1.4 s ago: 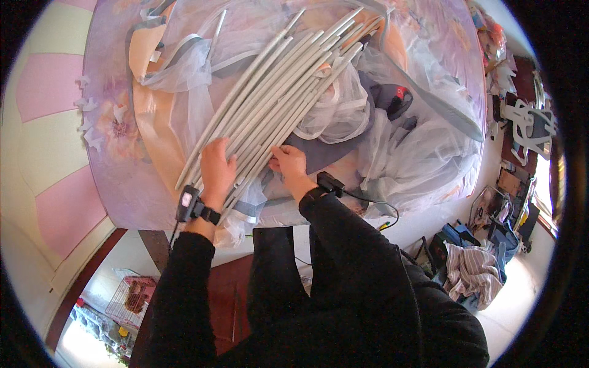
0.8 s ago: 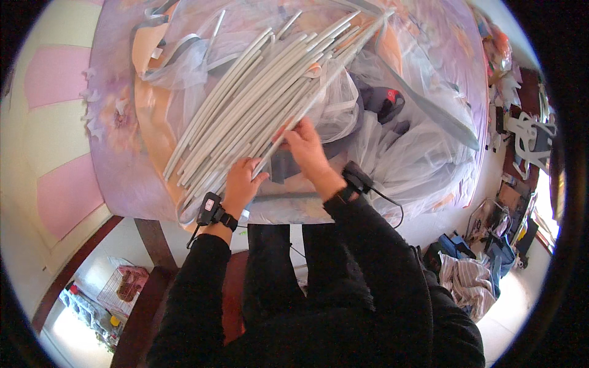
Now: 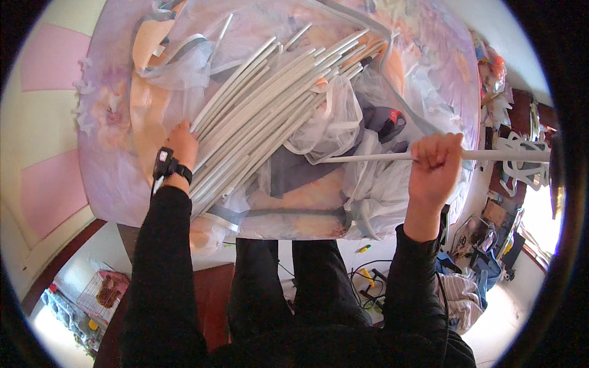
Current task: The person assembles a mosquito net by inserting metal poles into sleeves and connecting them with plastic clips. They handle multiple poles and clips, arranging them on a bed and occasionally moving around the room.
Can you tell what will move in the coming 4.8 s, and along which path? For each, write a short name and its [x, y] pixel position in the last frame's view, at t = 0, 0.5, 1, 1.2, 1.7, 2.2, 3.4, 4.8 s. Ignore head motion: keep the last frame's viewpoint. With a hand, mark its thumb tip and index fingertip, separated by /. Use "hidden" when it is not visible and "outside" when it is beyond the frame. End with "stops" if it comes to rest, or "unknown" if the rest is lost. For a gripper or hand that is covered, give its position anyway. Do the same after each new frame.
white metal pole: [437, 155] [443, 177] [454, 222] [453, 215] [480, 221] [489, 298] [432, 314] [369, 325]
white metal pole: [214, 102] [426, 200] [448, 225] [454, 244] [502, 268] [487, 337] outside hidden
left hand: [191, 131]/[187, 123] [337, 202]/[343, 174] [275, 205]/[276, 197] [233, 230]/[234, 226] [219, 277]/[220, 269] [244, 303]/[242, 293] [259, 322]/[255, 309] outside/[420, 365]
right hand: [460, 138]/[442, 159] [470, 163]/[449, 119] [494, 219]/[478, 224] [449, 200]/[439, 210] [525, 182]/[513, 196] unknown

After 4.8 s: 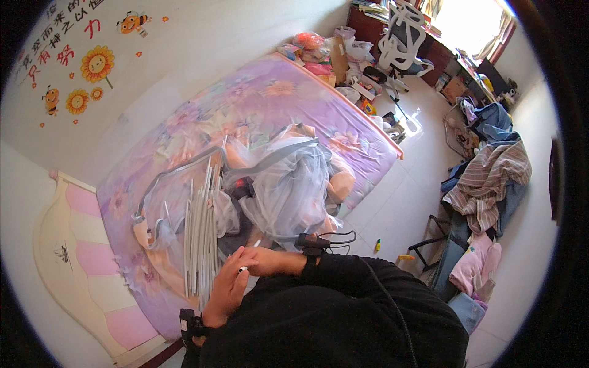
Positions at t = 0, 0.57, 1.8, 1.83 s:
white metal pole: [239, 267] [245, 264] [191, 216] [190, 218]
white metal pole: [243, 269] [245, 265] [191, 216] [190, 218]
left hand: [244, 271]/[255, 264] [244, 269]/[254, 258] [199, 322]/[200, 318] [200, 323]/[201, 320]
right hand: [240, 271]/[236, 271] [244, 270]/[238, 269] [185, 192]/[186, 199] [182, 195]/[182, 201]

